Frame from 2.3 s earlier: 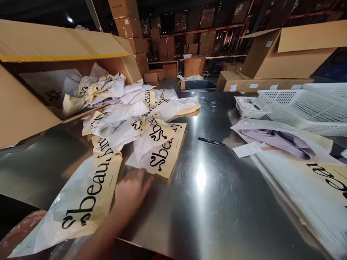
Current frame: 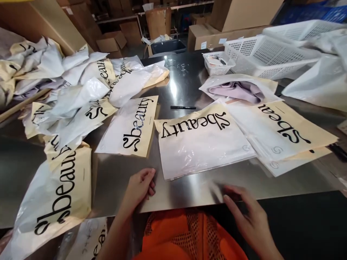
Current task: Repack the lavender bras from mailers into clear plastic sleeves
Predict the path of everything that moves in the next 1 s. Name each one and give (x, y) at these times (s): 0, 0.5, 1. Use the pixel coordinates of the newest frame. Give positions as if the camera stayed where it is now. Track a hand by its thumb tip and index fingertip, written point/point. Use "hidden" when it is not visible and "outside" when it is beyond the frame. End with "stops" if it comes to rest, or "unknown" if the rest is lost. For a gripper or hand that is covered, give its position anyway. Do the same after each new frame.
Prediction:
white and cream Sbeauty bag: (203, 141) (201, 148) (181, 157)
left hand: (156, 169)/(156, 175) (180, 187)/(175, 195) (128, 176)/(127, 183)
right hand: (225, 196)/(222, 187) (179, 185)/(177, 206) (240, 167)/(244, 185)

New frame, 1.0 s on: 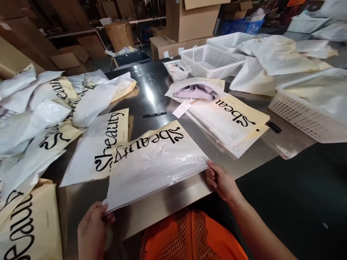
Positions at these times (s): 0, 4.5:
white and cream Sbeauty bag: (153, 165) (146, 166)
left hand: (104, 201)/(105, 209) outside
right hand: (208, 158)/(215, 173) (197, 176)/(197, 158)

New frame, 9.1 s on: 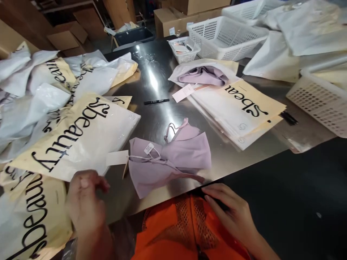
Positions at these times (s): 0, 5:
white and cream Sbeauty bag: (81, 139) (170, 132)
right hand: (208, 197)/(199, 190) (167, 139)/(164, 138)

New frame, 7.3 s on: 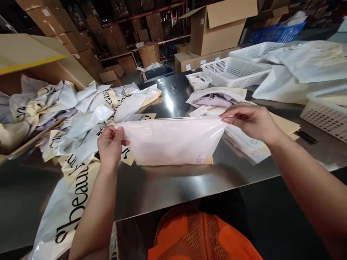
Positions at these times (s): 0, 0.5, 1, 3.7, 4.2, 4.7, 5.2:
white and cream Sbeauty bag: (171, 141) (165, 141) (144, 150) (247, 127) stops
white and cream Sbeauty bag: (140, 118) (140, 118) (140, 118) (140, 118) (129, 130) (171, 148) (180, 141)
left hand: (122, 127)/(116, 133) (116, 129)/(108, 132) (230, 138)/(230, 137) (163, 162)/(163, 159) (141, 149)/(140, 144) (160, 164)/(155, 152) (200, 182)/(204, 193)
right hand: (221, 120)/(219, 116) (222, 121)/(225, 113) (230, 138)/(242, 137) (218, 148)/(216, 142) (216, 146)/(215, 143) (221, 144)/(220, 141) (214, 166)/(222, 179)

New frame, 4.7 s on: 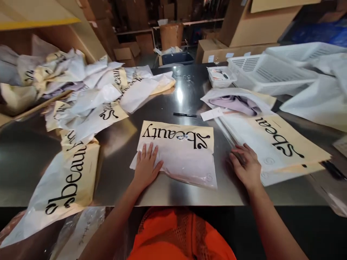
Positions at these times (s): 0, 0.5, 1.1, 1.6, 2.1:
white and cream Sbeauty bag: (176, 153) (184, 153) (201, 159) (201, 163) (199, 162)
left hand: (159, 159)/(156, 146) (198, 193)/(199, 203) (160, 184)/(162, 197) (151, 191)/(145, 207) (172, 187)/(175, 179)
right hand: (231, 156)/(231, 152) (218, 179)/(223, 195) (226, 198)/(231, 198) (192, 181)/(193, 203) (243, 178)/(240, 198)

